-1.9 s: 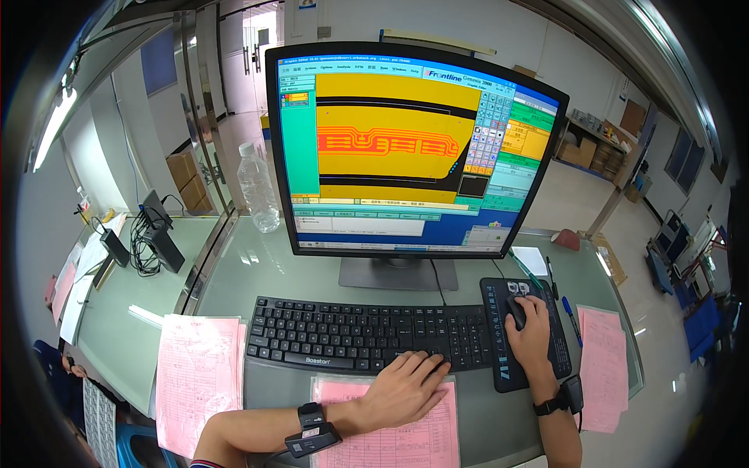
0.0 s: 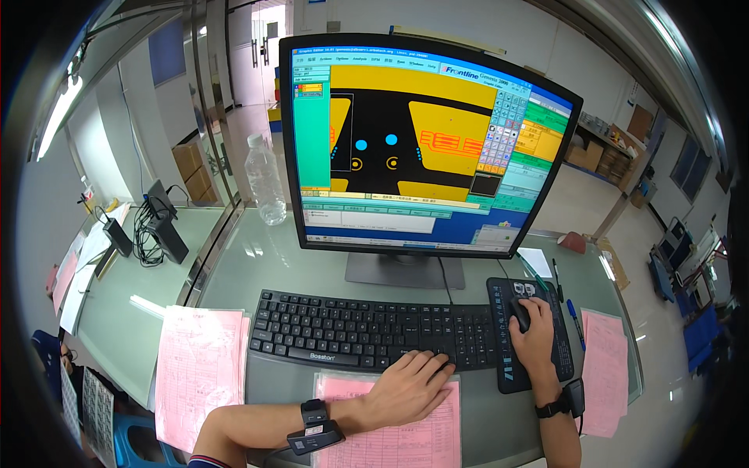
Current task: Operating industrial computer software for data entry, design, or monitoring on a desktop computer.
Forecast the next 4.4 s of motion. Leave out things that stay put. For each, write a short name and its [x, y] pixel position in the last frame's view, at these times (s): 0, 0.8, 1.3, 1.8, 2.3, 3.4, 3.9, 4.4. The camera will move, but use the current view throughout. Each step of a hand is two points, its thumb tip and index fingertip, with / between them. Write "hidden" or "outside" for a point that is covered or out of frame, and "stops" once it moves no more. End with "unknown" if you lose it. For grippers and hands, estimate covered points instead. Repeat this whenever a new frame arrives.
left hand: [450, 390]/[450, 365] [451, 391]/[450, 367] [450, 390]/[450, 365] [450, 389]/[450, 365] [446, 390]/[448, 366] [443, 391]/[448, 366] [440, 391]/[446, 366] [420, 334]/[436, 321]

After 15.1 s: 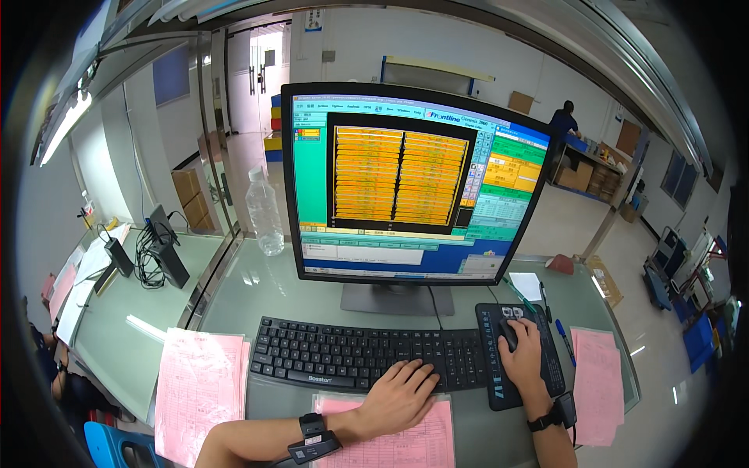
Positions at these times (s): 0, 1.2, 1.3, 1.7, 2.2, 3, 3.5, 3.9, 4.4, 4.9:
left hand: [434, 398]/[434, 374] [434, 398]/[435, 375] [433, 397]/[435, 375] [434, 398]/[435, 374] [434, 399]/[436, 374] [308, 361]/[291, 328] [289, 366]/[275, 334] [330, 381]/[320, 345] [441, 406]/[442, 372] [437, 402]/[437, 375]

